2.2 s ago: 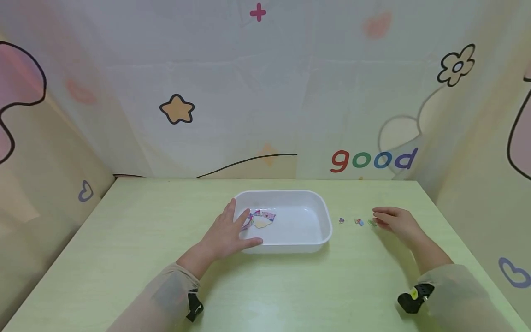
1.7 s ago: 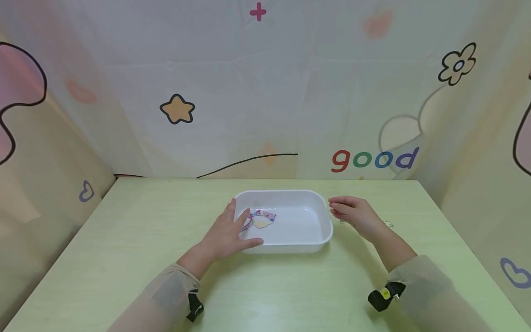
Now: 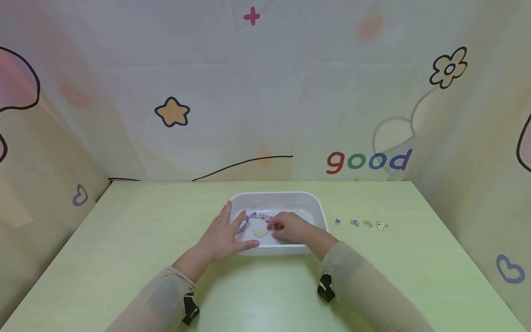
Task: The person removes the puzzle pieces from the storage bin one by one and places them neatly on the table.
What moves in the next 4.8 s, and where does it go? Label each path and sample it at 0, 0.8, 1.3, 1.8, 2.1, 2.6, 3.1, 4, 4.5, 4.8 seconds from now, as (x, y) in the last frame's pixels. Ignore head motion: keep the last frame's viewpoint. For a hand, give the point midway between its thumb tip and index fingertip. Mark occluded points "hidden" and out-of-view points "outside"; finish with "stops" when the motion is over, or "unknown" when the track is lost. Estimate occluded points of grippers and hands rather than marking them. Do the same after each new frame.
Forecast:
yellow puzzle piece: (260, 231) (264, 227) (266, 226) (266, 221) (268, 218) (285, 214) (299, 213) (304, 213) (321, 209) (328, 209)
right hand: (272, 228) (274, 223) (275, 222) (276, 218) (280, 216) (296, 213) (309, 214) (314, 213) (329, 210) (336, 212)

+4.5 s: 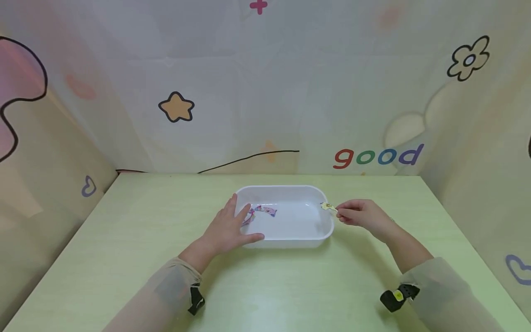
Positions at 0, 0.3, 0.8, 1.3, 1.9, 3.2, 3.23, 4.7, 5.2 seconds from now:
yellow puzzle piece: (328, 207) (335, 207) (347, 211) (358, 214) (375, 216) (405, 224) stops
right hand: (336, 207) (343, 209) (354, 212) (364, 214) (379, 217) (406, 226) (406, 226) (335, 198) (311, 193)

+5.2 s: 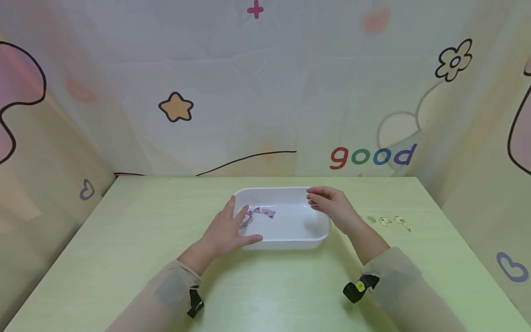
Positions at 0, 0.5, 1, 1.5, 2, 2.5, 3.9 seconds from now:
wide pink and purple puzzle piece: (268, 212) (268, 212) (268, 212) (269, 212) (268, 213) (269, 216) (323, 218)
right hand: (309, 191) (284, 191) (278, 198) (274, 211) (275, 212) (275, 212) (328, 212)

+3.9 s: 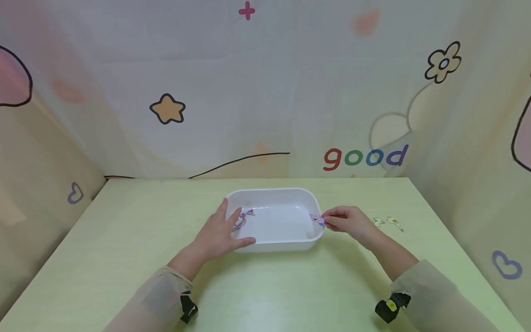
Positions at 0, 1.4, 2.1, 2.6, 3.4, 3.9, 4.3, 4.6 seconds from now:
wide pink and purple puzzle piece: (317, 219) (339, 239) stops
right hand: (322, 213) (341, 233) (337, 215) (306, 202) (261, 198) (259, 208) (258, 214) (257, 214)

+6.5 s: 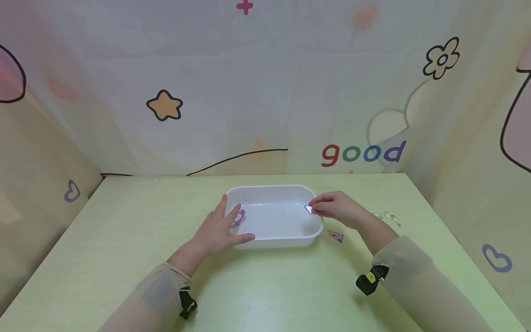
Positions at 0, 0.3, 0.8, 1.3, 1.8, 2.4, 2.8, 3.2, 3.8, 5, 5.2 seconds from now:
small triangular pink and blue puzzle piece: (309, 209) (315, 211) (324, 215) (337, 217) (347, 224) (353, 234) (356, 236) (356, 236) hidden (358, 235) (358, 235)
right hand: (310, 203) (316, 205) (327, 208) (338, 211) (346, 217) (351, 227) (354, 230) (353, 225) (301, 195) (249, 215) (250, 217)

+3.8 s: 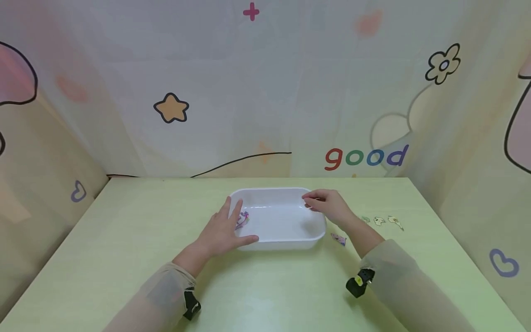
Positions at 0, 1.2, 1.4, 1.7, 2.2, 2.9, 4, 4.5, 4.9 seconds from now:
long thin pink puzzle piece: (243, 223) (245, 226) (245, 226) (246, 226) (257, 228) (283, 217) (325, 221) (345, 219) (358, 219)
right hand: (304, 198) (253, 216) (253, 219) (257, 224) (266, 221) (293, 211) (333, 213) (351, 213) (363, 215)

